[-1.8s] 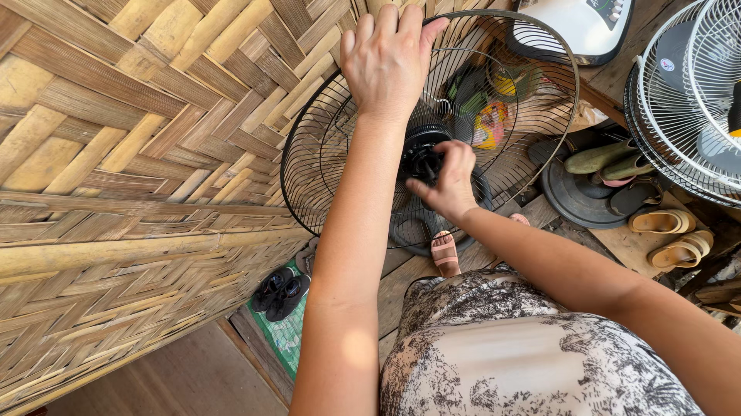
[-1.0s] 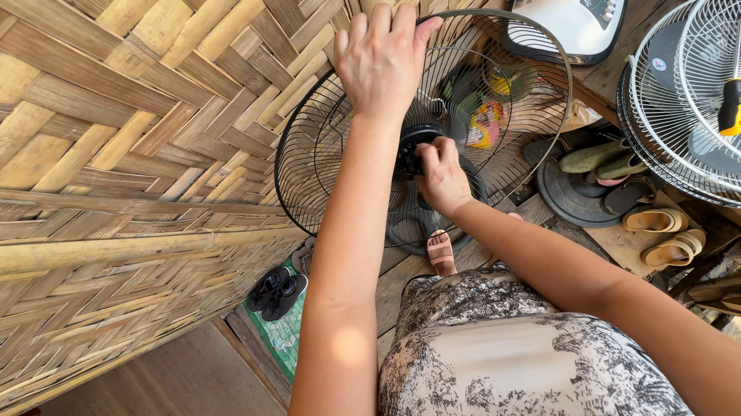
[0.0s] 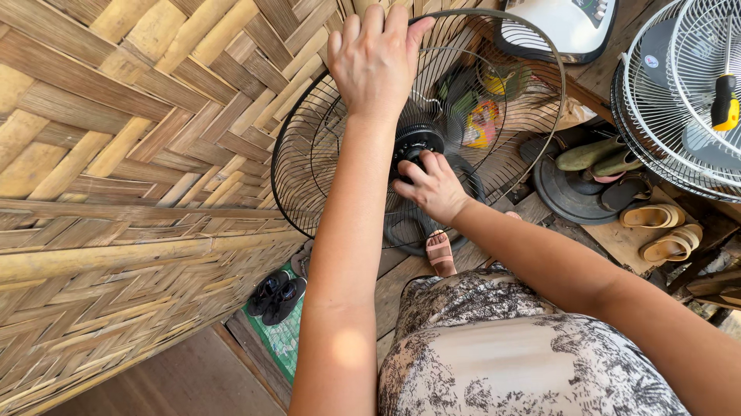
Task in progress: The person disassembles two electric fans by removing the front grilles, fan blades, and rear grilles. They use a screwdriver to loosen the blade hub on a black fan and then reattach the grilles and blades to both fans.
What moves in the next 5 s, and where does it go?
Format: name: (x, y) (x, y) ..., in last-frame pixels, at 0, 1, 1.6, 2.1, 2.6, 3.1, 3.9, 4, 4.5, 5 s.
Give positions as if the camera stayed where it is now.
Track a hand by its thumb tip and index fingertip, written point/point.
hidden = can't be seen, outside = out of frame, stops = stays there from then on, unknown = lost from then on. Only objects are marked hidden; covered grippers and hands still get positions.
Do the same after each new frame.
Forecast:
black wire rear fan grille: (417, 138) (448, 155) (552, 114) (666, 245) outside outside outside outside outside outside
black plastic grille lock nut: (417, 164) (517, 138) (599, 148) outside outside outside outside outside outside outside
left hand: (427, 19)/(398, 18) (441, 16)/(410, 28) (440, 33)/(424, 51) (542, 122)/(534, 138) (634, 257)/(613, 266) outside outside outside (558, 400)/(544, 386) (566, 395)/(552, 384)
right hand: (417, 188)/(396, 181) (485, 160)/(497, 131) (533, 167)/(559, 135) (611, 260)/(651, 244) (659, 415)/outside outside outside outside outside outside

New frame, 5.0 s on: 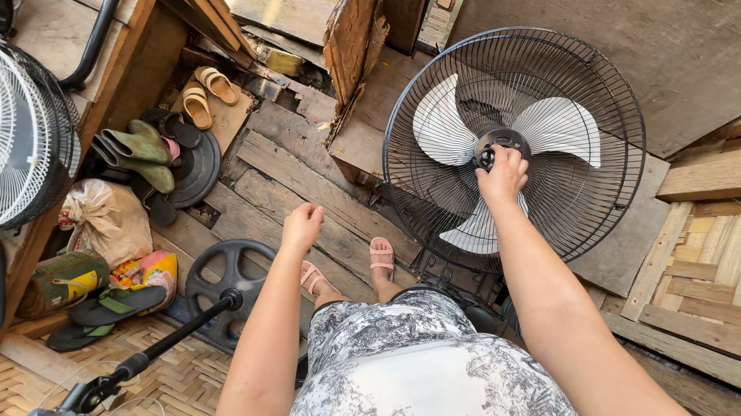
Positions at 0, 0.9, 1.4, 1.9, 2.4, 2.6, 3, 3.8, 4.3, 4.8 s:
black plastic grille lock nut: (489, 157) (363, 221) hidden hidden hidden hidden hidden hidden hidden hidden
yellow and black screwdriver: outside outside outside outside (12, 273) (22, 262) (19, 220) (7, 156) (65, 227) outside
white wire rear fan grille: (16, 133) (16, 133) (16, 133) (16, 133) (16, 133) (51, 211) (55, 219) outside outside outside
white plastic grille lock nut: (48, 197) (48, 197) (48, 197) (48, 197) (48, 197) (48, 197) (43, 215) outside outside outside
left hand: (322, 208)/(321, 215) (202, 302)/(211, 304) (56, 391)/(64, 382) (33, 383)/(40, 377) (20, 321)/(23, 320) (22, 308)/(35, 305) (42, 306)/(43, 302) outside outside outside
right hand: (479, 174)/(494, 148) (248, 252)/(223, 233) (84, 286)/(61, 275) (44, 295)/(25, 289) (64, 267)/(35, 258) (68, 257)/(46, 247) (54, 223)/(37, 212) (42, 178)/(33, 162) (75, 217)/(66, 202) outside

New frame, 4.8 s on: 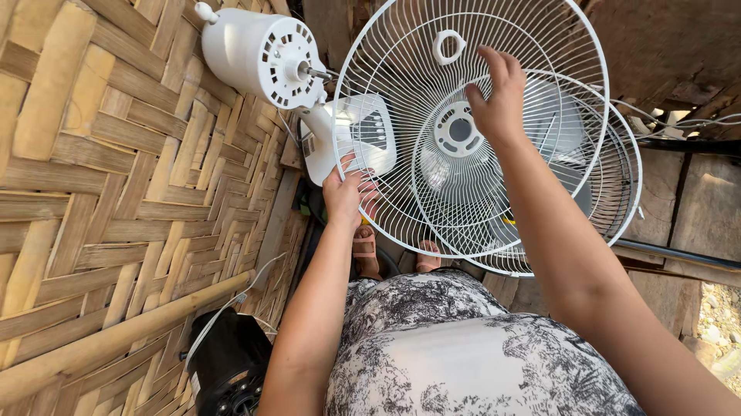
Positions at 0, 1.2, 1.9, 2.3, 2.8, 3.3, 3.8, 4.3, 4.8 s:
white wire rear fan grille: (462, 126) (280, 157) (190, 180) (198, 151) (227, 139) (250, 124) (256, 121) (252, 125) (233, 132)
white plastic grille lock nut: (448, 46) (454, 118) hidden hidden hidden hidden hidden hidden hidden
left hand: (359, 173)/(357, 154) (244, 173)/(235, 145) (158, 206)/(140, 178) (143, 137)/(133, 115) (139, 51)/(130, 46) (176, 7)/outside outside (192, 8)/outside (188, 130)/(171, 93)
right hand: (472, 89)/(485, 49) (405, 130)/(418, 99) (308, 171)/(303, 129) (307, 155)/(309, 113) (312, 149)/(320, 105) (315, 143)/(324, 100) (315, 142)/(322, 99) (316, 151)/(315, 103) (306, 155)/(302, 100)

